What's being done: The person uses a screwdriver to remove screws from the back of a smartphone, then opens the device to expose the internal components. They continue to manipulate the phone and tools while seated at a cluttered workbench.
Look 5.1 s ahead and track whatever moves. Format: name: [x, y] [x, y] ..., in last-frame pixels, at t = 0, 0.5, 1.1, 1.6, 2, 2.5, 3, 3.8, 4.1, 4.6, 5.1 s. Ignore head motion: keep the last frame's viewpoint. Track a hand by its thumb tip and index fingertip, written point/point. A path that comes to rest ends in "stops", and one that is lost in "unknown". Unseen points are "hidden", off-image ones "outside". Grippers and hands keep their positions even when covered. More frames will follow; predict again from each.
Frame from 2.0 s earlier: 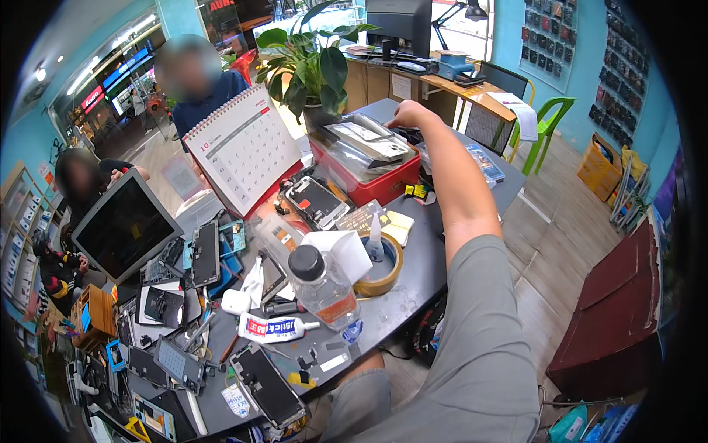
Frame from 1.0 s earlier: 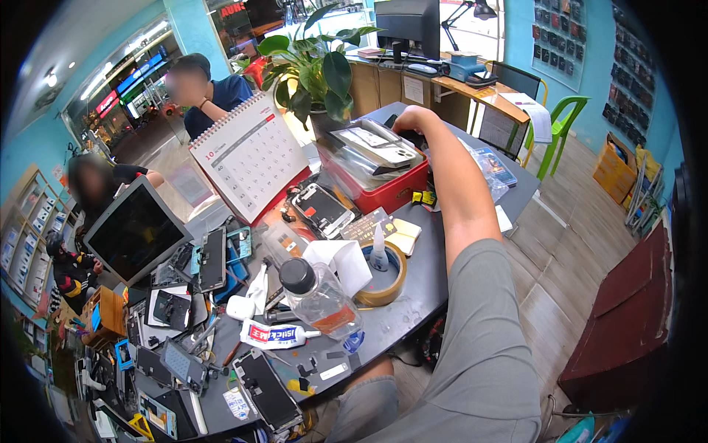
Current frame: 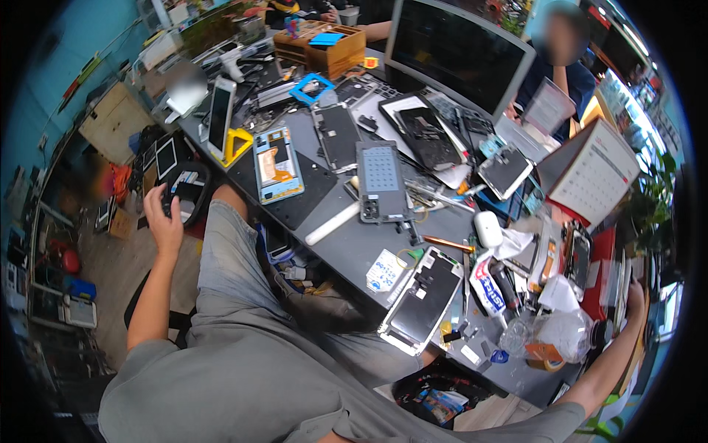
black smartphone with cracked screen: [633, 275] [642, 275] hidden hidden [423, 291] [295, 183] [286, 181] [285, 198] stops
light blue phone with exposed internals: [278, 164] [278, 164] [290, 106] [359, 123] [354, 116] [349, 143] stops
left hand: [179, 196]/[168, 183] [262, 213]/[285, 173] [280, 114]/[284, 97] [364, 123]/[368, 109] [356, 151]/[366, 134] [253, 131]/[256, 108] [278, 217]/[302, 151] [271, 234]/[314, 189] [272, 231]/[314, 196] [285, 235]/[315, 188] [286, 238]/[313, 189]
right hand: [627, 286]/[624, 276] [640, 273]/[638, 269] unknown

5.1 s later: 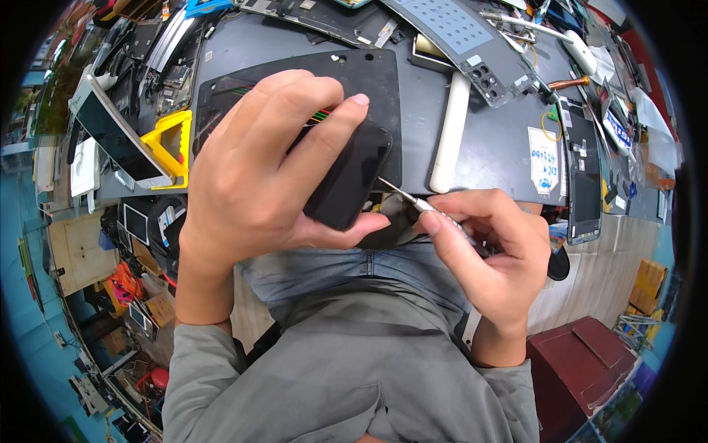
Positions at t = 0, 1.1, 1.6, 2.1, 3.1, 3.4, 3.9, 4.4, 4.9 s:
black smartphone with cracked screen: [321, 161] [364, 193] [369, 194] [369, 195] [367, 197] [366, 197] [364, 199] stops
left hand: [361, 206]/[360, 102] [377, 191]/[362, 103] [380, 195]/[367, 108] [381, 197]/[370, 110] stops

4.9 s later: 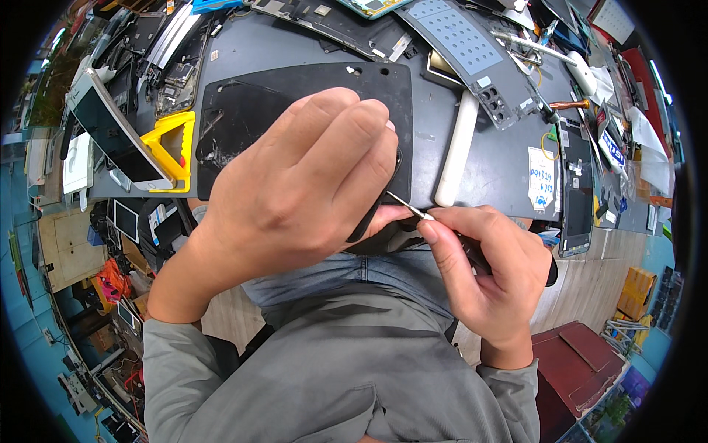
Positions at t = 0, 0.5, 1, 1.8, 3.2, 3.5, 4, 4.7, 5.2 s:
black smartphone with cracked screen: [368, 213] [366, 215] [365, 215] [363, 215] [361, 224] [360, 218] [360, 219] [358, 219] [252, 117]

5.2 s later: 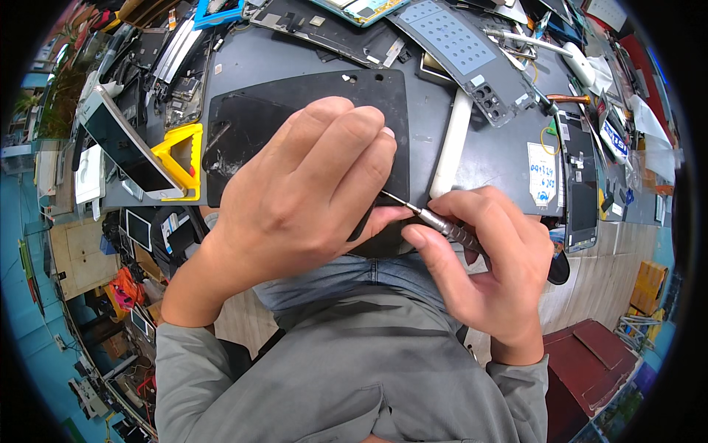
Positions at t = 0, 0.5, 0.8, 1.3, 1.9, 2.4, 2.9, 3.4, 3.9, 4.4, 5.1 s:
silver precision screwdriver: [436, 221] [437, 220] [440, 220] [445, 226] [450, 192] [428, 168] [429, 158] [427, 160] [429, 157] [423, 159] [414, 169]
left hand: [388, 209]/[385, 132] [387, 207]/[386, 132] [390, 206]/[386, 133] [391, 202]/[383, 131] [392, 201]/[377, 120] [375, 180]/[381, 122] [379, 177]/[384, 118] [381, 176]/[382, 119] [381, 174]/[382, 115] stops
right hand: [425, 223]/[440, 214] [425, 224]/[449, 203] [426, 225]/[451, 199] [431, 219]/[449, 186] [421, 204]/[426, 187] [401, 184]/[414, 183] [403, 182]/[421, 180] [401, 182]/[418, 173] [398, 180]/[418, 172] [401, 179]/[411, 168] [402, 180]/[407, 167]

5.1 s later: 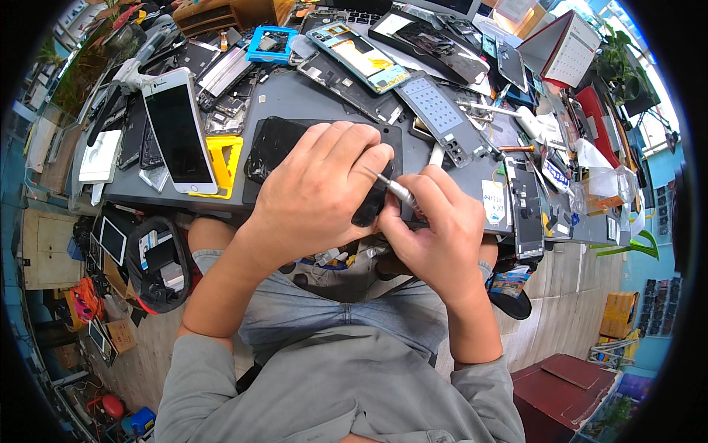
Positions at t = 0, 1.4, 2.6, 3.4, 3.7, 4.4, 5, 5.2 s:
silver precision screwdriver: [403, 194] [419, 176] [414, 176] [413, 175] [411, 180] [417, 178] [418, 178] [412, 178]
right hand: [392, 203]/[399, 191] [394, 203]/[415, 203] stops

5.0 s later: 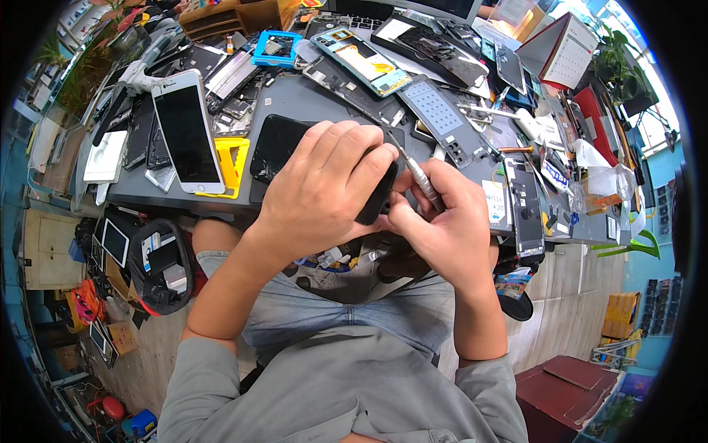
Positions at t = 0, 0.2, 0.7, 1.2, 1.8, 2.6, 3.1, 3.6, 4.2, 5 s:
black smartphone with cracked screen: [288, 148] [288, 147] [287, 147] [288, 149] [290, 150] [325, 339] [324, 349] [339, 339] [326, 349] [334, 341]
silver precision screwdriver: [420, 177] [415, 177] [415, 176] [419, 192] [421, 179] [343, 372] [349, 359] [358, 355] [362, 352] [372, 355]
left hand: [381, 204]/[390, 152] [381, 202]/[390, 150] [382, 199]/[387, 150] [384, 205]/[390, 151] [382, 203]/[390, 152] [329, 361]/[344, 333] [345, 366]/[361, 325] [347, 357]/[364, 335] [347, 364]/[368, 322] [355, 354]/[366, 315]
right hand: [397, 201]/[416, 199] [397, 199]/[415, 199] [397, 199]/[408, 192] [400, 201]/[408, 191] [397, 199]/[407, 196] [365, 361]/[366, 345] [365, 356]/[365, 346] [372, 350]/[371, 340] [373, 343]/[365, 332] [383, 347]/[374, 334]

